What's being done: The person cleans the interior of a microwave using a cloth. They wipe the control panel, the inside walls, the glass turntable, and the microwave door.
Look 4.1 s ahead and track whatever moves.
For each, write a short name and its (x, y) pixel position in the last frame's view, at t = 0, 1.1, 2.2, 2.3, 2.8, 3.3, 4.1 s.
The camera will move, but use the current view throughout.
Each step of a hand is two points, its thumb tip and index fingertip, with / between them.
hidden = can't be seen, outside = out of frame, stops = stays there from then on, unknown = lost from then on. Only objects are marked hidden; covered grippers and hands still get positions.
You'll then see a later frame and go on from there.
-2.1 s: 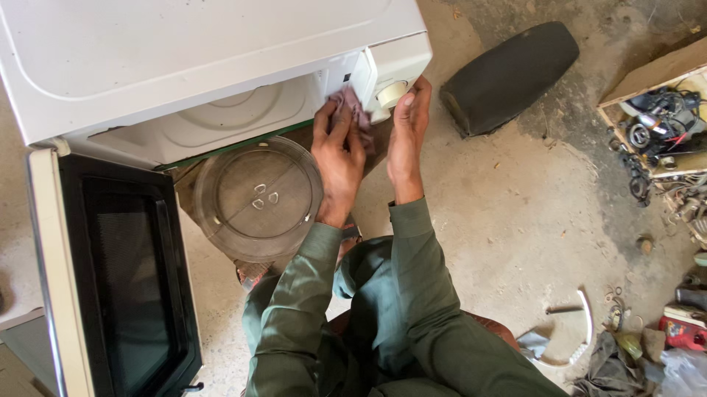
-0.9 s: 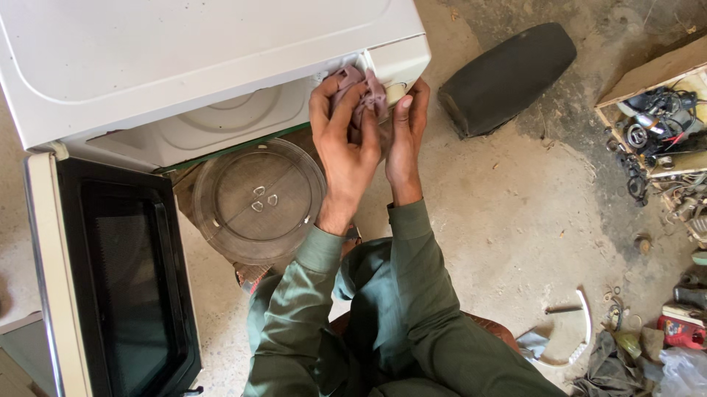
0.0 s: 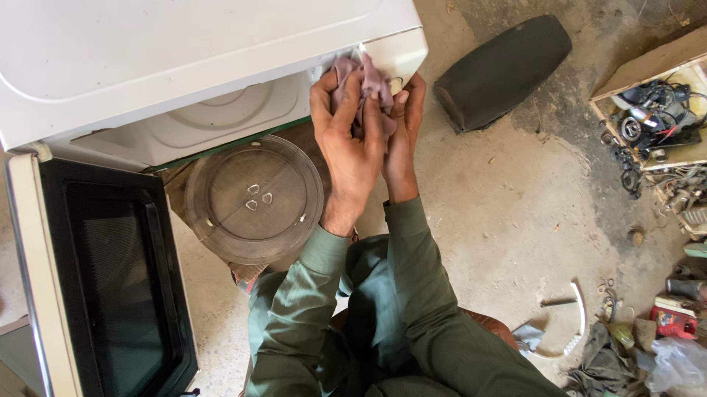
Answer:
pink cleaning cloth: (365, 82) (362, 95) (272, 125) (262, 129) (236, 102) (194, 121) hidden
left hand: (369, 101)/(361, 75) (368, 117)/(355, 87) (258, 141)/(268, 117) (255, 147)/(259, 114) (221, 155)/(236, 145) (187, 159)/(220, 145) (179, 159)/(217, 148)
right hand: (406, 94)/(397, 68) (407, 94)/(400, 67) (266, 168)/(258, 143) (260, 167)/(244, 142) (242, 114)/(219, 97) (204, 123)/(202, 122) (244, 76)/(254, 66)

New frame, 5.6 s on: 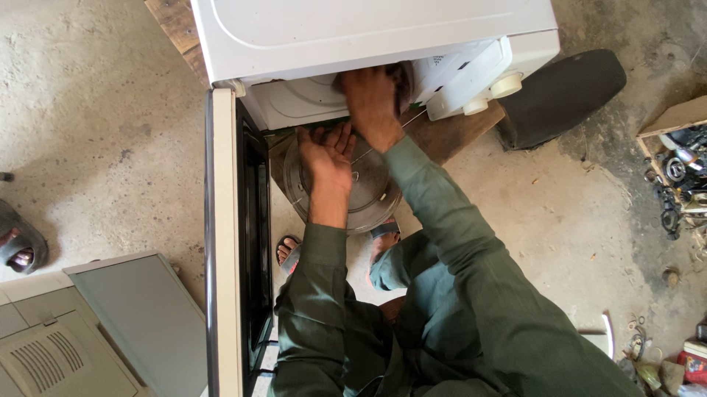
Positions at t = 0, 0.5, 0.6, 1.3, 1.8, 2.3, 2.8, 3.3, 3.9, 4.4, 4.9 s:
pink cleaning cloth: (392, 79) (290, 86) (280, 88) (331, 92) (289, 97) (357, 89) (350, 90) (342, 91) hidden hidden (271, 91)
left hand: (298, 130)/(322, 125) (303, 126)/(325, 122) (304, 128)/(325, 121) (320, 135)/(322, 124) (321, 140)/(323, 126) (302, 140)/(305, 130) (305, 137)/(307, 126) (300, 136)/(305, 127) (308, 137)/(308, 125) stops
right hand: (353, 86)/(351, 73) (288, 78)/(277, 66) (296, 88)/(283, 76) (349, 108)/(333, 94) (304, 108)/(298, 97) (370, 104)/(360, 90) (275, 85)/(276, 70) (356, 110)/(341, 94) (287, 86)/(280, 68) (297, 93)/(286, 73) (270, 96)/(263, 82)

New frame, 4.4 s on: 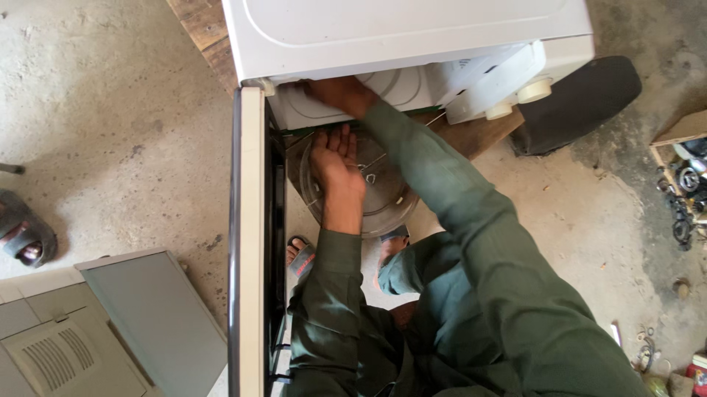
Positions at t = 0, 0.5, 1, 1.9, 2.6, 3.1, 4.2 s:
pink cleaning cloth: hidden (285, 89) (332, 86) (435, 79) (412, 84) (326, 99) (432, 110)
left hand: (319, 137)/(323, 128) (318, 138)/(324, 123) (318, 137)/(323, 126) (321, 139)/(318, 129) (316, 138)/(315, 129) (317, 138)/(321, 121) (418, 115)/(421, 72)
right hand: (310, 91)/(300, 71) (284, 93)/(277, 79) (290, 74)/(293, 74) (453, 73)/(445, 61) (447, 64)/(437, 59) (370, 65)/(343, 58) (454, 105)/(441, 97)

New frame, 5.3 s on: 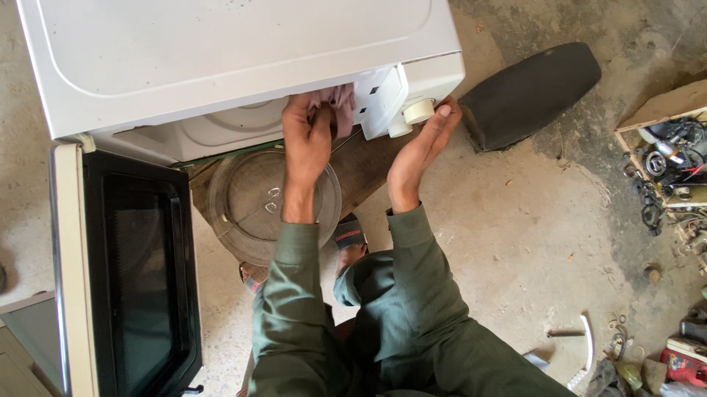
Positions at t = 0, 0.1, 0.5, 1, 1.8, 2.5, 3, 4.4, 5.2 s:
pink cleaning cloth: (337, 107) (339, 112) (340, 97) (336, 96) (338, 99) (338, 99) (338, 102) (347, 115) (345, 121)
left hand: (323, 105)/(335, 90) (325, 120)/(335, 86) (348, 108)/(345, 85) (345, 107)/(343, 78) (343, 116)/(340, 90) (342, 118)/(340, 89) (344, 120)/(342, 93) (342, 116)/(343, 89) (335, 121)/(339, 107)

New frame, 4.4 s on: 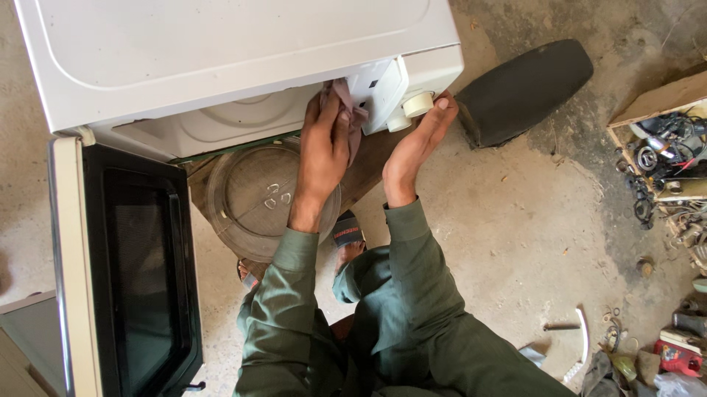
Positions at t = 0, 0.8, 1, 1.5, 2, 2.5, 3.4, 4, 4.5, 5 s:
pink cleaning cloth: (349, 110) (347, 117) (342, 114) (347, 148) (288, 151) (299, 123) (290, 114) hidden hidden (226, 117)
left hand: (344, 112)/(345, 84) (336, 117)/(341, 103) (341, 117)/(331, 90) (331, 124)/(341, 125) (271, 144)/(277, 127) (275, 155)/(276, 156) (268, 164)/(262, 161) (274, 176)/(247, 156) (270, 166)/(249, 157) (271, 172)/(243, 155)
right hand: (445, 106)/(437, 86) (443, 107)/(438, 88) (442, 107)/(437, 87) (431, 121)/(442, 99) (281, 176)/(300, 147) (305, 147)/(306, 121) (280, 81)/(281, 66) (207, 98)/(200, 88) (278, 65)/(274, 54) (248, 120)/(232, 106)

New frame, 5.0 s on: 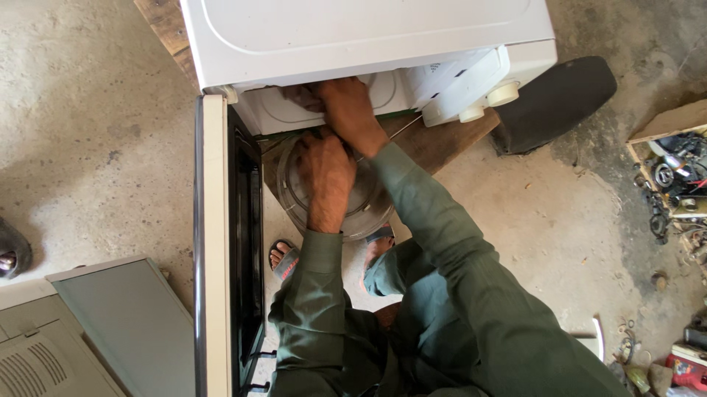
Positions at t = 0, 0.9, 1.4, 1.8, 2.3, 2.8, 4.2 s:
pink cleaning cloth: (306, 96) (323, 98) (298, 95) (342, 87) (359, 87) (340, 100) (399, 147)
left hand: (346, 151)/(322, 132) (344, 140)/(322, 129) (345, 142)/(324, 131) (342, 138)/(321, 132) (342, 138)/(323, 134) (334, 153)/(325, 147) (333, 127)/(342, 138)
right hand: (326, 100)/(313, 86) (344, 112)/(330, 96) (282, 89)/(282, 70) (359, 90)/(347, 75) (360, 61)/(360, 53) (354, 109)/(356, 90) (399, 140)/(403, 123)

